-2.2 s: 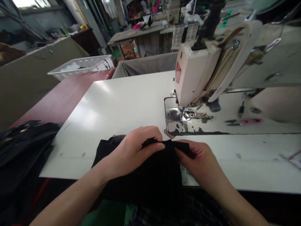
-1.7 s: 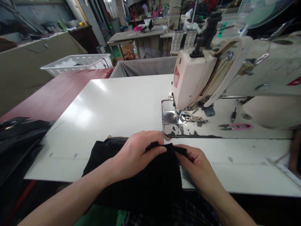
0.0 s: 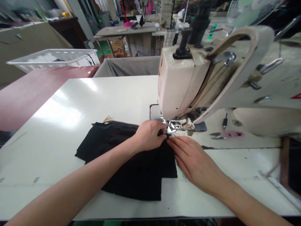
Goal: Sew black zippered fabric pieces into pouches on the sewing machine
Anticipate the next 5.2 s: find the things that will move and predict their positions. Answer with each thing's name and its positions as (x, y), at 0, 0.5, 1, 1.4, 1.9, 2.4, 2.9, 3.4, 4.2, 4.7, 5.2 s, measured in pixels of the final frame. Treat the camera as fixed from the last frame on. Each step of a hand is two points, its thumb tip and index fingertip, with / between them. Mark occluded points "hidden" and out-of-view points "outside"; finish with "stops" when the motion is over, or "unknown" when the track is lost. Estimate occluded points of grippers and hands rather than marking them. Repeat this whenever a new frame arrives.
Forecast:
black zippered fabric pouch: (129, 162) (132, 155) (132, 150) (132, 150) (129, 145) (130, 135) stops
left hand: (164, 135)/(163, 137) (163, 128)/(164, 129) (162, 124)/(164, 124) (163, 124)/(164, 124) (177, 154)/(169, 141) (162, 146)/(161, 146) (169, 132)/(163, 132) (163, 145)/(168, 145) (164, 155)/(169, 152) (157, 148)/(162, 151) (166, 155)/(164, 156)
right hand: (175, 154)/(166, 142) (175, 146)/(166, 135) (176, 142)/(168, 130) (176, 141)/(168, 128) (180, 139)/(174, 130) (174, 153)/(178, 145) (169, 162)/(163, 149) (180, 160)/(173, 145) (166, 153)/(163, 155) (179, 156)/(171, 145) (176, 150)/(180, 133)

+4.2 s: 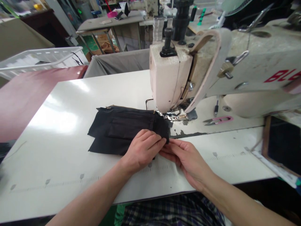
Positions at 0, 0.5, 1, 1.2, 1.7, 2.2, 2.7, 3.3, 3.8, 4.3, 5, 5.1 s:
black zippered fabric pouch: (128, 132) (128, 129) (129, 131) (128, 130) (128, 132) (127, 135) (126, 135) (126, 134) (127, 134) (129, 135) (127, 123) (129, 120)
left hand: (163, 144)/(167, 142) (156, 139)/(161, 141) (165, 144)/(163, 146) (165, 142)/(166, 144) (159, 142)/(164, 146) (162, 143)/(165, 145) (164, 142)/(169, 143) (164, 139)/(170, 138) (167, 142)/(170, 140) (168, 142)/(169, 138) (159, 138)/(166, 132) (157, 134)/(165, 128)
right hand: (164, 142)/(162, 144) (177, 144)/(168, 135) (173, 139)/(176, 124) (173, 140)/(173, 127) (171, 137)/(167, 125) (169, 136)/(164, 124) (173, 139)/(167, 127) (173, 138)/(166, 126) (184, 146)/(174, 136) (178, 150)/(168, 139) (174, 141)/(166, 129) (173, 139)/(166, 127)

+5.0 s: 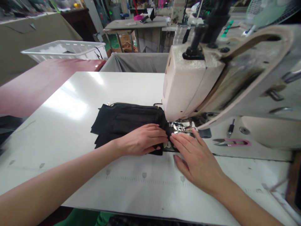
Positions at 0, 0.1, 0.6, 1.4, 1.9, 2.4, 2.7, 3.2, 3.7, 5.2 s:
black zippered fabric pouch: (130, 124) (132, 121) (131, 114) (128, 159) (126, 158) (126, 156) (126, 157) (128, 157) (132, 164) (135, 154)
left hand: (160, 148)/(169, 142) (159, 142)/(169, 138) (157, 120)/(164, 118) (161, 172)/(158, 167) (153, 164)/(169, 144) (156, 157)/(173, 141) (155, 159)/(173, 140) (164, 169)/(174, 145) (170, 134)/(169, 136) outside/(157, 158)
right hand: (176, 154)/(170, 139) (176, 152)/(170, 136) (175, 156)/(170, 139) (171, 161)/(165, 147) (168, 145)/(166, 141) (172, 143)/(169, 142) (174, 143)/(170, 142) (175, 140)/(174, 147) (169, 142)/(168, 140) (154, 191)/(153, 166)

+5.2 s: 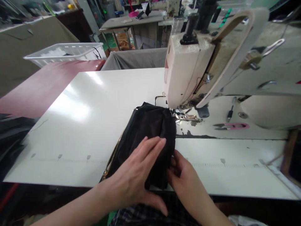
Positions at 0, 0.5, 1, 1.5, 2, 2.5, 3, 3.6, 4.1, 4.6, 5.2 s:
black zippered fabric pouch: (142, 139) (145, 149) (148, 154) (148, 153) (148, 152) (147, 142) (149, 124) (148, 108) (147, 101) (142, 119) (141, 129)
left hand: (166, 200)/(162, 140) (163, 190)/(172, 179) (161, 204)/(170, 196) (161, 202)/(167, 195) (167, 200)/(164, 198) (166, 162)/(175, 153) (159, 146)/(170, 147) (159, 127)/(170, 125) (161, 117)/(169, 115) (161, 133)/(164, 116) (171, 166)/(172, 135)
right hand: (161, 168)/(159, 149) (165, 188)/(158, 174) (169, 197)/(161, 194) (171, 207)/(162, 197) (177, 196)/(169, 192) (183, 178)/(170, 174) (184, 149)/(172, 146) (186, 133)/(171, 125) (185, 135)/(172, 124) (198, 137)/(189, 124) (178, 140)/(171, 131)

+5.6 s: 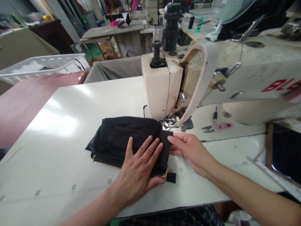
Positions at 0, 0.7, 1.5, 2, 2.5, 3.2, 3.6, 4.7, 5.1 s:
left hand: (166, 185)/(163, 147) (161, 131)/(160, 135) (159, 129)/(159, 132) (159, 128)/(159, 131) (157, 122)/(156, 122) (163, 154)/(163, 149) (156, 147)/(157, 150) (161, 149)/(165, 146) (163, 150)/(165, 154)
right hand: (166, 138)/(163, 141) (165, 139)/(162, 132) (168, 141)/(162, 133) (170, 142)/(161, 133) (172, 144)/(162, 134) (178, 176)/(166, 161) (177, 164)/(167, 157) (164, 152)/(161, 155) (162, 151)/(159, 154)

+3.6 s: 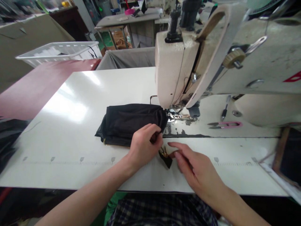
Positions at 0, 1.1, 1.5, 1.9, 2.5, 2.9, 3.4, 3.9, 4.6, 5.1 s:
left hand: (159, 134)/(160, 136) (163, 137)/(167, 134) (165, 137)/(166, 142) (167, 139)/(167, 141) (160, 131)/(162, 132) (159, 120)/(154, 121) (151, 114)/(150, 116) (148, 114)/(149, 116) (163, 134)/(164, 138) (164, 135)/(165, 140)
right hand: (177, 151)/(168, 144) (165, 139)/(163, 143) (164, 137)/(161, 140) (164, 139)/(161, 141) (173, 154)/(162, 157) (160, 141)/(162, 134) (153, 128)/(159, 124) (141, 135)/(146, 135) (178, 130)/(169, 132) (174, 132)/(177, 130)

